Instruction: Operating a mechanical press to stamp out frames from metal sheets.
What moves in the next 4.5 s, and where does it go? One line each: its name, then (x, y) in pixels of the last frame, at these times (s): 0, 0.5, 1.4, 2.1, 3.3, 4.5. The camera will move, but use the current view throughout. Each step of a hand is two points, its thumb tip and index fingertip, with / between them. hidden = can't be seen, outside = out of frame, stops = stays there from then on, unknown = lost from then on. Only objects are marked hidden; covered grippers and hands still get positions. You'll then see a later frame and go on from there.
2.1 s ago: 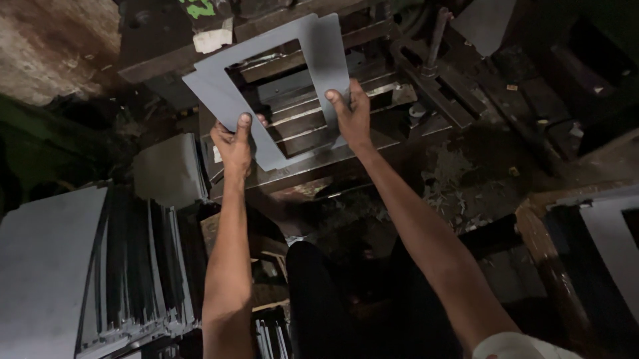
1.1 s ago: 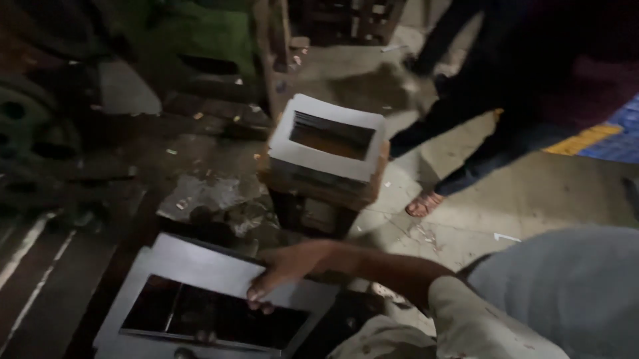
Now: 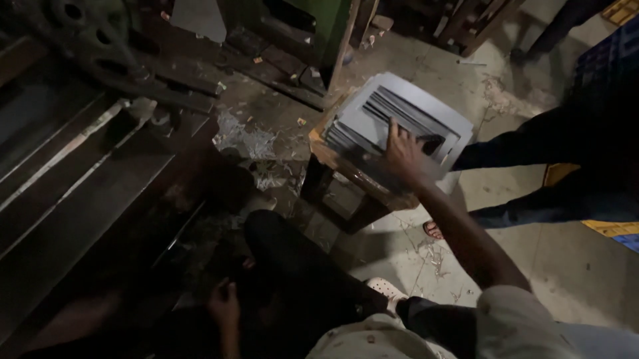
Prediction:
grey sheet-metal frame: (404, 128) (399, 124) hidden hidden (366, 151) (366, 151)
left hand: (233, 280)/(226, 279) (238, 281)/(230, 278) (224, 311)/(217, 305) outside outside outside
right hand: (369, 156)/(396, 116) (367, 156)/(382, 125) (218, 292)/(211, 285) (215, 304)/(224, 296) (234, 294)/(231, 284) (234, 301)/(232, 296)

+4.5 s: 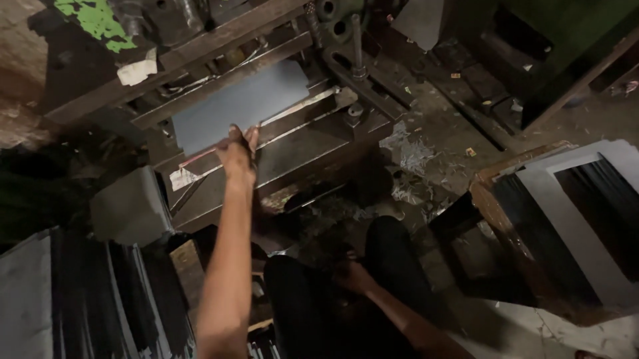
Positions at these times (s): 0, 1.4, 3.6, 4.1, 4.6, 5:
grey metal sheet: (240, 106) (220, 119) (220, 119) (220, 119) (220, 119) (208, 127)
left hand: (232, 126)/(234, 135) (331, 253)/(331, 253) unknown
right hand: (335, 278)/(335, 274) (343, 276)/(342, 268) (334, 277)/(341, 287) (331, 273)/(335, 275) (242, 173)/(248, 183) (221, 120)/(221, 146)

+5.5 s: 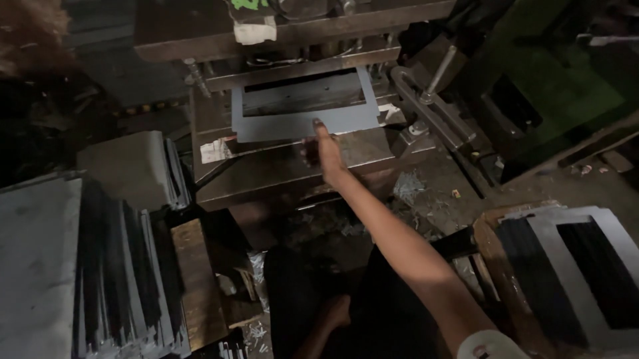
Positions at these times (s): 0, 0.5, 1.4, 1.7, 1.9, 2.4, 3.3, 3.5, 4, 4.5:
grey metal sheet: (303, 100) (315, 131) (637, 273) (607, 251) stops
grey metal sheet: (36, 271) (36, 271) hidden hidden hidden outside (26, 237) (283, 194) (328, 115) (322, 96)
left hand: (346, 318)/(345, 310) (348, 308)/(350, 303) (335, 320)/(333, 311) (352, 319)/(355, 306) (358, 308)/(346, 288) (102, 265)/(4, 256) (53, 352)/(4, 339) (282, 251)/(259, 245) (339, 139)/(331, 152) (322, 107)/(325, 118)
right hand: (318, 121)/(308, 138) (333, 165)/(323, 178) (610, 287)/(569, 287) (424, 264)/(418, 275) (363, 259)/(365, 267) (355, 264)/(353, 266) (357, 262)/(353, 261) (360, 264)/(363, 258) (361, 263)/(359, 254) (359, 266)/(355, 262)

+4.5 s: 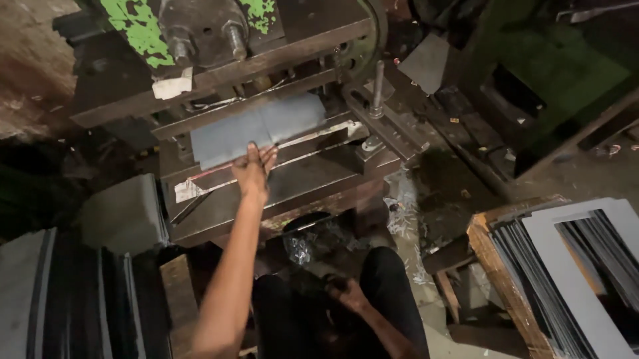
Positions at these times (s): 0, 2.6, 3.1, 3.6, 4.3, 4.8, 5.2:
grey metal sheet: (260, 130) hidden (248, 110) (238, 120) (385, 236) (575, 207) (579, 239)

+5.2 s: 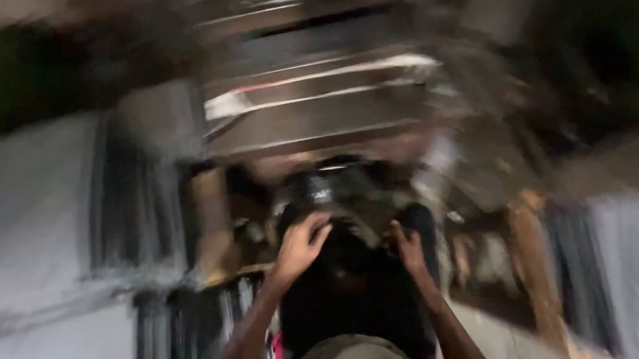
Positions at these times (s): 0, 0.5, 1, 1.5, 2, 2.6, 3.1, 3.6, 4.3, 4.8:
grey metal sheet: (42, 209) (31, 214) (21, 212) outside (303, 118) (325, 48) (324, 48) (321, 47) (333, 38) (333, 38)
left hand: (324, 228)/(326, 217) (123, 197)/(28, 198) (122, 172)/(35, 173) outside (287, 170)/(290, 175) (319, 67)/(315, 78) (322, 60)/(315, 77) (305, 54)/(314, 67) (352, 218)/(355, 219) (357, 232)/(352, 222)
right hand: (396, 229)/(390, 235) (359, 228)/(361, 232) (357, 228)/(358, 231) (356, 229)/(357, 233) (363, 235)/(358, 233) (362, 236)/(360, 230) (357, 239)/(355, 236) (355, 243)/(353, 239) unknown

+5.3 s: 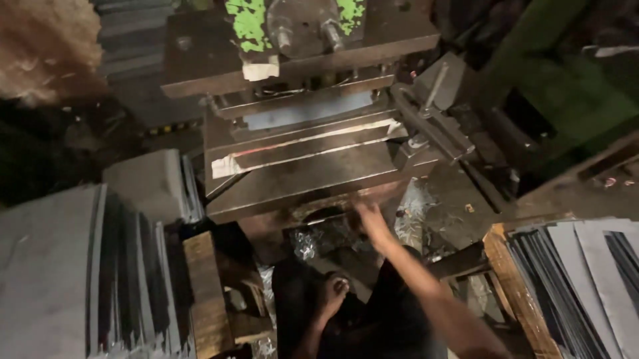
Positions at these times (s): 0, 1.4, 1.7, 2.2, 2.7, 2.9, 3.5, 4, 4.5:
grey metal sheet: (310, 110) (312, 137) (348, 231) outside outside outside outside outside hidden
left hand: (348, 285)/(346, 281) (346, 283)/(347, 281) (342, 291)/(344, 289) (336, 291)/(334, 286) (335, 293)/(333, 290) (353, 286)/(352, 281) (341, 289)/(340, 287) (344, 291)/(343, 288) (160, 239)/(125, 235)
right hand: (360, 203)/(360, 199) (331, 165)/(324, 171) (397, 269)/(384, 271) (637, 322)/(594, 316) (603, 282)/outside (563, 279)/(637, 287) (576, 299)/outside (566, 286)/(629, 275) (348, 289)/(346, 277)

